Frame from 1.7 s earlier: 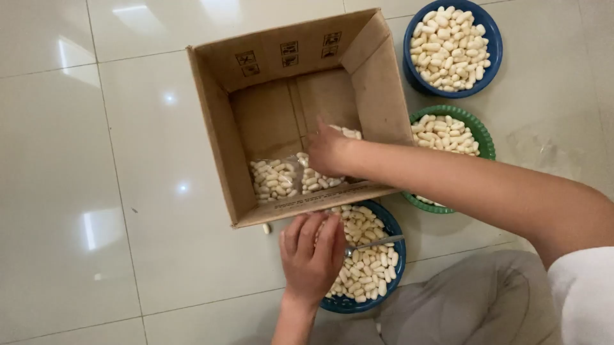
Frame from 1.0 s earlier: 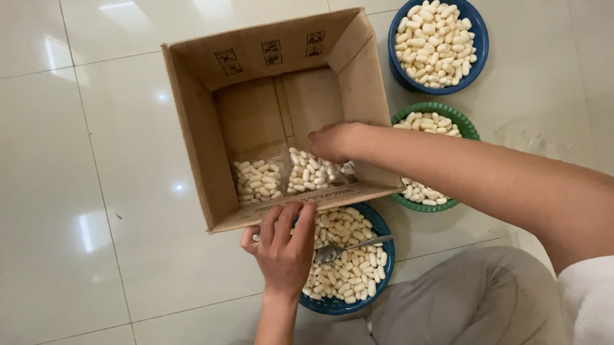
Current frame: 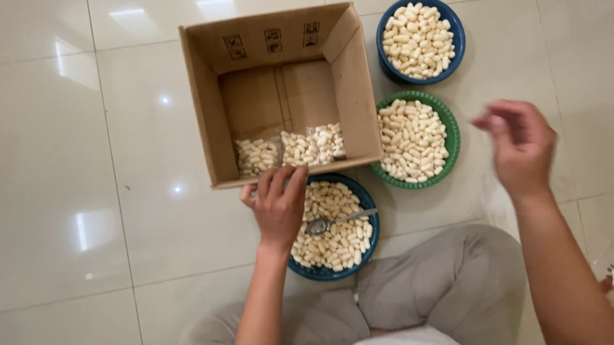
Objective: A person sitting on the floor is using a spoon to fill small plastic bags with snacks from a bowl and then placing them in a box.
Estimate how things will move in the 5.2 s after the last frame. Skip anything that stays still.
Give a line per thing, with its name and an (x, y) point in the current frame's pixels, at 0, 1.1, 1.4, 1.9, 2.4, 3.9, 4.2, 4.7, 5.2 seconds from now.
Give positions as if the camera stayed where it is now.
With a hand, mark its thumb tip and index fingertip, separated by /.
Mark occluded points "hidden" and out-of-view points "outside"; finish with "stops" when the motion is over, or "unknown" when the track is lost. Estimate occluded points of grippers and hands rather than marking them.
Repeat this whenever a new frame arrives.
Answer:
open cardboard box: (280, 98) (288, 57) stops
clear plastic bag: (499, 196) (363, 195) (353, 179) (317, 170) (319, 168) (329, 161) (329, 161) (323, 179) (323, 175)
left hand: (303, 175)/(303, 164) (359, 226)/(340, 163) (334, 222)/(336, 201) (305, 177)/(291, 167) (329, 179)/(321, 162) (314, 182)/(314, 168) (314, 183)/(312, 170) (320, 201)/(314, 151) (314, 194)/(305, 148)
right hand: (492, 121)/(493, 110) (394, 172)/(382, 171) (400, 139)/(392, 138) (379, 163)/(384, 149) (325, 178)/(320, 172) (339, 173)/(346, 173) (345, 167)/(350, 173) (336, 183)/(339, 170) (335, 179)/(335, 173)

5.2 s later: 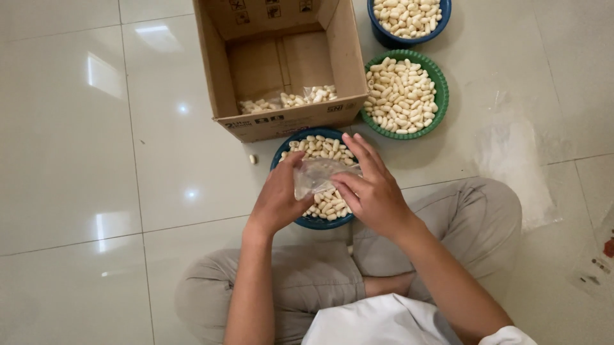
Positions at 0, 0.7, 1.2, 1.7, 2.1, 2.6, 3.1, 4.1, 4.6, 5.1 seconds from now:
clear plastic bag: (321, 177) (319, 178) (278, 168) (307, 176) (307, 178) (304, 174) (300, 171) (304, 171) (306, 170) (293, 175)
metal spoon: (351, 169) (351, 169) (351, 169) (351, 169) (348, 167) (354, 158) (348, 161) (398, 153) (380, 169) (423, 159)
left hand: (312, 197)/(302, 151) (304, 199)/(296, 151) (313, 192)/(281, 149) (327, 193)/(299, 157) (302, 199)/(284, 151) (300, 194)/(285, 159) (296, 193)/(279, 154) (297, 194)/(280, 154) (306, 193)/(288, 152) (305, 179)/(273, 155)
right hand: (333, 180)/(333, 175) (341, 166)/(343, 148) (328, 179)/(323, 179) (312, 185)/(307, 186) (360, 170)/(362, 162) (365, 156)/(362, 155) (362, 156)/(353, 155) (429, 139)/(418, 139) (389, 165)/(372, 160) (457, 166)/(440, 159)

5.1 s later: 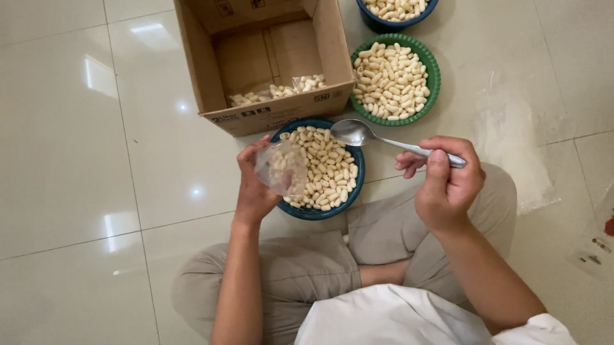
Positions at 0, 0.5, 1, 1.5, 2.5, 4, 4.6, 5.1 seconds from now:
clear plastic bag: (282, 168) (278, 168) (289, 162) (286, 159) (295, 162) (277, 148) (295, 162) (294, 159)
metal spoon: (393, 144) (356, 156) (341, 160) (337, 164) (360, 139) (348, 157) (379, 141) (344, 158)
left hand: (294, 172)/(261, 148) (290, 171)/(256, 149) (286, 178)/(264, 145) (284, 177)/(260, 144) (294, 181)/(272, 144) (287, 169)/(263, 136) (281, 186)/(270, 145) (291, 175)/(274, 139)
right hand: (441, 151)/(425, 144) (376, 153)/(366, 153) (357, 154)/(348, 153) (356, 157)/(347, 157) (391, 125)/(377, 129) (368, 148)/(360, 149) (411, 126)/(401, 130) (370, 167)/(361, 159)

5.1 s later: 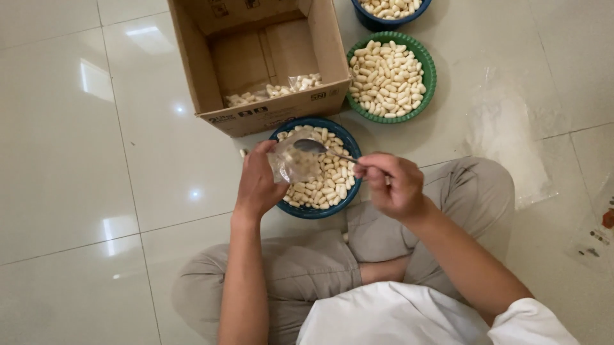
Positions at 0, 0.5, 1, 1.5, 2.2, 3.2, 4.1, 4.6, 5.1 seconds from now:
clear plastic bag: (293, 159) (282, 157) (281, 155) (279, 153) (296, 160) (276, 153) (273, 154) (279, 157) (292, 160)
metal spoon: (341, 156) (357, 161) (340, 161) (341, 162) (375, 152) (352, 157) (352, 158) (362, 154) (369, 141)
left hand: (291, 175)/(273, 140) (289, 167)/(265, 142) (288, 169)/(265, 144) (288, 169)/(264, 144) (288, 179)/(272, 147) (290, 167)/(264, 144) (287, 166)/(260, 146) (284, 170)/(259, 148) (291, 174)/(273, 151)
right hand: (367, 165)/(358, 157) (366, 161)/(362, 160) (358, 159)/(347, 157) (360, 156)/(350, 156) (408, 143)/(397, 144) (366, 156)/(358, 154) (373, 151)/(364, 152) (388, 143)/(379, 144) (409, 124)/(391, 130)

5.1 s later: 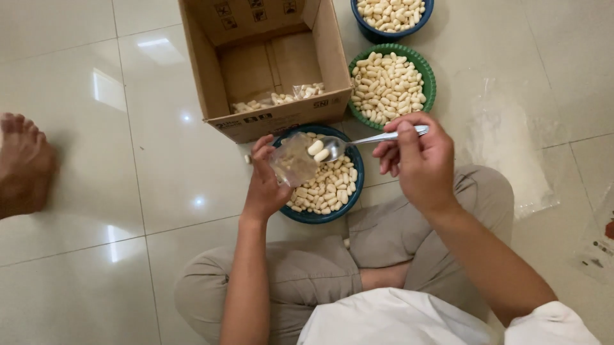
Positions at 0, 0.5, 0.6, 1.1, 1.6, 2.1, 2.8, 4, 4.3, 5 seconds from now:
clear plastic bag: (294, 160) (280, 154) (277, 151) (272, 148) (272, 147) (277, 147) (288, 154) (280, 152) stops
metal spoon: (367, 140) (369, 149) (366, 147) (342, 169) (341, 167) (351, 161) (361, 136) (337, 166) (339, 166) (343, 161)
left hand: (293, 174)/(275, 150) (285, 166)/(264, 146) (284, 165)/(262, 145) (284, 159)/(260, 141) (285, 157)/(259, 141) (282, 158)/(259, 141) (287, 172)/(266, 147) (286, 168)/(262, 146) stops
right hand: (406, 123)/(389, 129) (407, 164)/(391, 155) (394, 148)/(381, 148) (354, 165)/(348, 167) (359, 159)/(349, 161) (376, 149)/(368, 151) (398, 116)/(387, 121) (349, 164)/(341, 163) (358, 160)/(348, 160) (365, 155)/(357, 155)

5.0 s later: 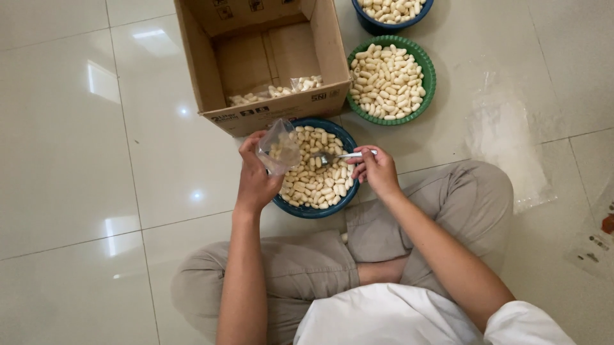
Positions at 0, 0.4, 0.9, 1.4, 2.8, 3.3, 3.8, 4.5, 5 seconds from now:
clear plastic bag: (278, 147) (278, 147) (285, 154) (296, 156) (279, 147) (278, 148) (282, 155) (296, 160) (297, 160)
metal spoon: (343, 156) (346, 155) (359, 150) (359, 140) (343, 160) (348, 159) (357, 156) (373, 143) (327, 161)
left hand: (287, 162)/(261, 142) (285, 162)/(260, 143) (284, 168)/(257, 142) (282, 183)/(271, 145) (283, 165)/(261, 144) (285, 165)/(260, 146) (278, 174)/(256, 145) (286, 180)/(272, 146) (285, 181)/(271, 144)
right hand: (366, 150)/(357, 150) (368, 148)/(359, 149) (388, 138)/(379, 140) (393, 125)/(380, 131) (357, 157)/(349, 156) (372, 150)/(363, 151) (386, 144)/(377, 147) (412, 126)/(400, 131) (344, 162)/(335, 160)

